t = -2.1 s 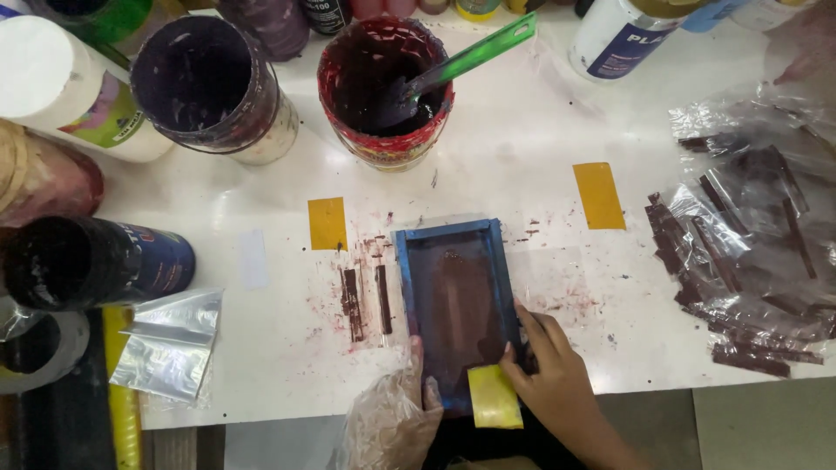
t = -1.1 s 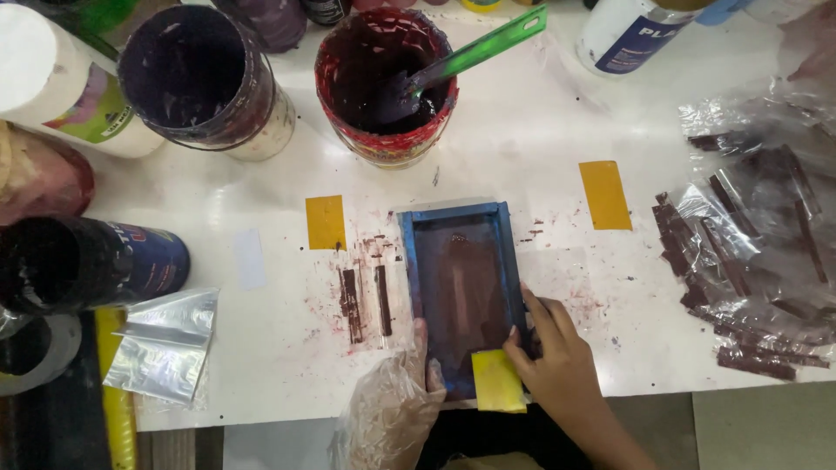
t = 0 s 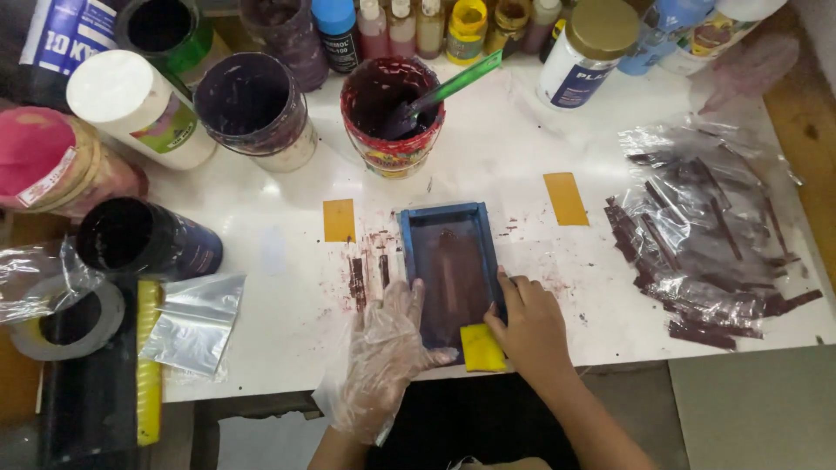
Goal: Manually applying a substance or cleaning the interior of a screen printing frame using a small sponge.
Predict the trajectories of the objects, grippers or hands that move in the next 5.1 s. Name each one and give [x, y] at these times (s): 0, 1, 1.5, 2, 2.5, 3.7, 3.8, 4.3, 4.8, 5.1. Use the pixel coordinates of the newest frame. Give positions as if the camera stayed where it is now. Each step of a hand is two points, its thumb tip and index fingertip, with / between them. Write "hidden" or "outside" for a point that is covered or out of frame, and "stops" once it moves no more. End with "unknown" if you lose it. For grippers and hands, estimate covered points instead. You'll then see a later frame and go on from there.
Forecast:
small yellow sponge: [482, 347] [479, 323] [456, 231] [459, 237] [462, 252] [458, 250] [464, 255] [463, 265] [472, 291] [464, 279]
right hand: [488, 310]/[500, 271] [488, 341]/[479, 318] [465, 236]/[455, 227] [468, 238]/[455, 233] [474, 258]/[463, 245] [471, 255]/[459, 250] [473, 266]/[460, 260] [479, 268]/[469, 263] [481, 306]/[470, 296] [477, 279]/[469, 274]

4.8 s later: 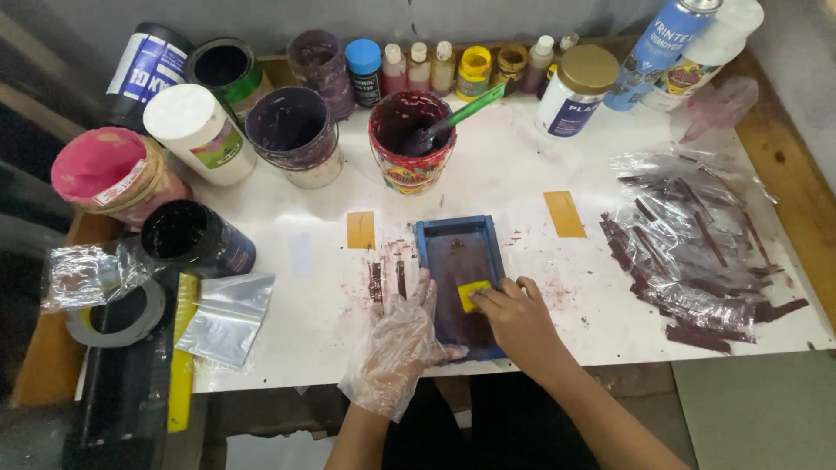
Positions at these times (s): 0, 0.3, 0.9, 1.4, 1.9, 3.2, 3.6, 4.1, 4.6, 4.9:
small yellow sponge: [474, 295] [467, 284] [467, 292] [466, 301] [465, 277] [464, 297] [459, 269] [464, 292] [460, 267] [466, 298]
right hand: [483, 309]/[473, 300] [479, 283]/[472, 280] [492, 291]/[473, 287] [488, 304]/[471, 300] [486, 283]/[467, 282] [487, 303]/[468, 294] [470, 270]/[465, 266] [479, 292]/[470, 289] [471, 267]/[466, 265] [474, 305]/[467, 301]

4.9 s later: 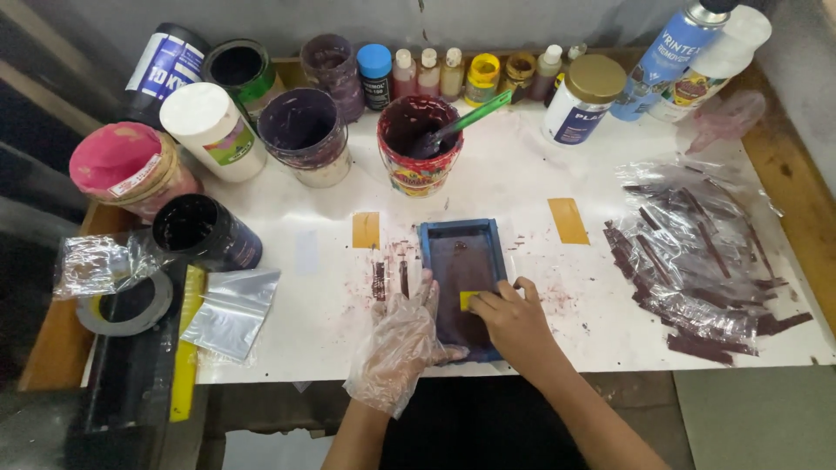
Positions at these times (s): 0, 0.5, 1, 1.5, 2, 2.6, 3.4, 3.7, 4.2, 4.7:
small yellow sponge: [469, 300] [464, 275] [463, 281] [469, 310] [460, 256] [467, 289] [468, 311] [463, 277] [466, 309] [468, 285]
right hand: [476, 308]/[470, 304] [476, 283]/[466, 275] [486, 284]/[471, 278] [485, 323]/[472, 309] [475, 263]/[464, 256] [490, 296]/[473, 289] [491, 318]/[473, 310] [484, 277]/[471, 274] [490, 308]/[474, 305] [476, 294]/[469, 290]

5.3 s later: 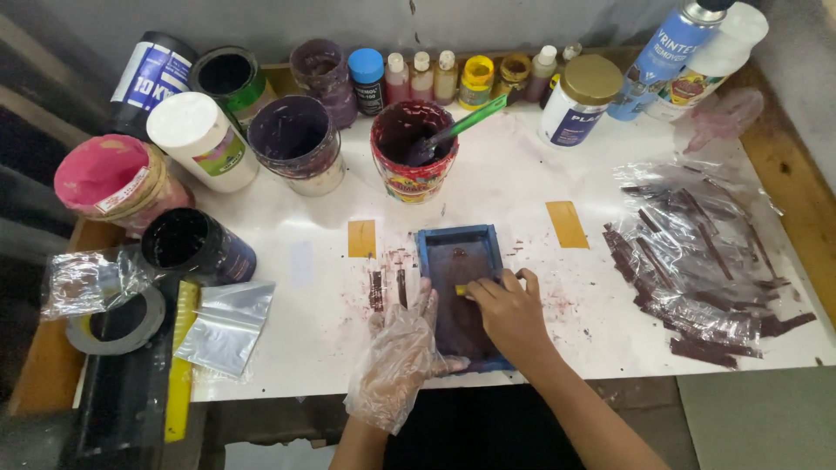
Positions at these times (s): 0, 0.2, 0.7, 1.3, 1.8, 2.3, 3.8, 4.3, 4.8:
small yellow sponge: [464, 290] [469, 314] [464, 292] [468, 289] [466, 339] [469, 256] [468, 303] stops
right hand: [485, 295]/[471, 287] [488, 326]/[475, 317] [476, 299]/[470, 291] [485, 299]/[477, 286] [493, 347]/[465, 335] [489, 260]/[476, 253] [491, 306]/[476, 301] [481, 307]/[474, 302] [483, 302]/[478, 299]

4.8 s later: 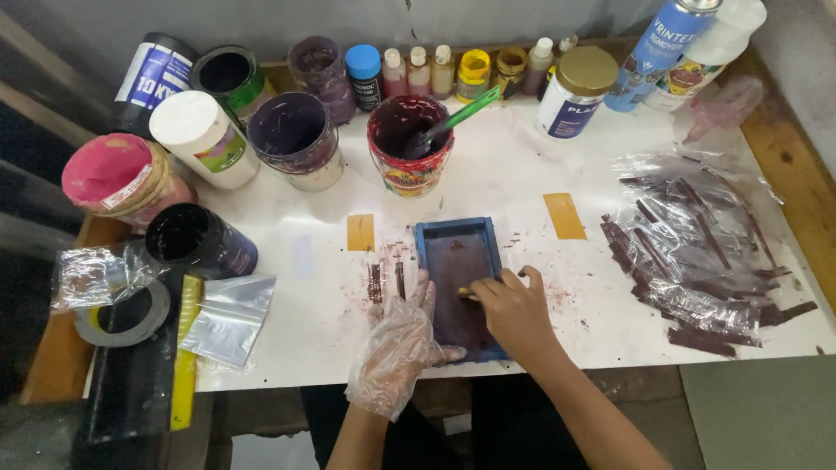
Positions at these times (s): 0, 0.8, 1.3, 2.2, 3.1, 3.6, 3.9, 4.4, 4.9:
small yellow sponge: [466, 291] [463, 280] [466, 314] [463, 291] [456, 277] [469, 318] [462, 257] [467, 323] [460, 286]
right hand: [479, 292]/[474, 289] [480, 279]/[469, 277] [484, 313]/[473, 309] [476, 294]/[471, 292] [461, 283]/[458, 275] [480, 320]/[471, 315] [474, 254]/[467, 253] [473, 327]/[470, 320] [469, 286]/[460, 280]

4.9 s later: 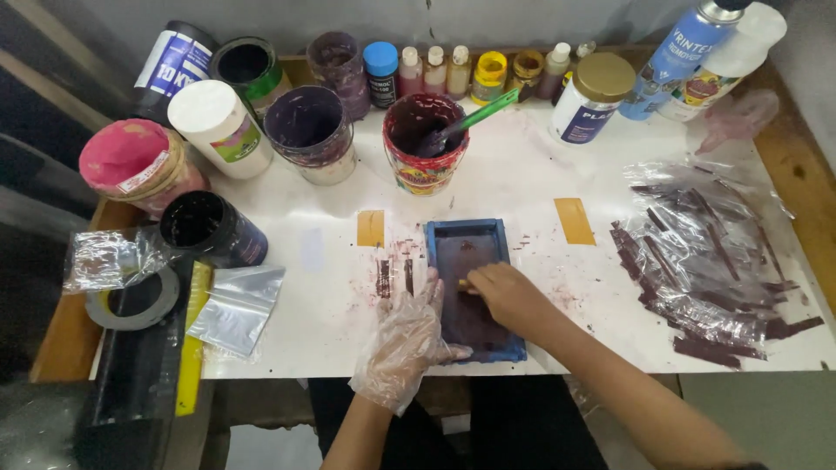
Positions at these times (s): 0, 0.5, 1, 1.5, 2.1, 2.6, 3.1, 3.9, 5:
small yellow sponge: [465, 286] [463, 281] [466, 298] [465, 274] [470, 306] [469, 300] [472, 278] [472, 291] [471, 325]
left hand: [468, 360]/[439, 285] [466, 360]/[437, 286] [468, 362]/[437, 287] [455, 309]/[434, 263] [450, 305]/[435, 262] [452, 305]/[438, 270] [449, 306]/[437, 262] stops
right hand: [475, 287]/[465, 280] [473, 279]/[464, 271] [472, 297]/[467, 290] [479, 276]/[473, 278] [473, 308]/[471, 304] [478, 308]/[470, 303] [488, 282]/[479, 281] [487, 292]/[477, 294] [477, 323]/[473, 320]

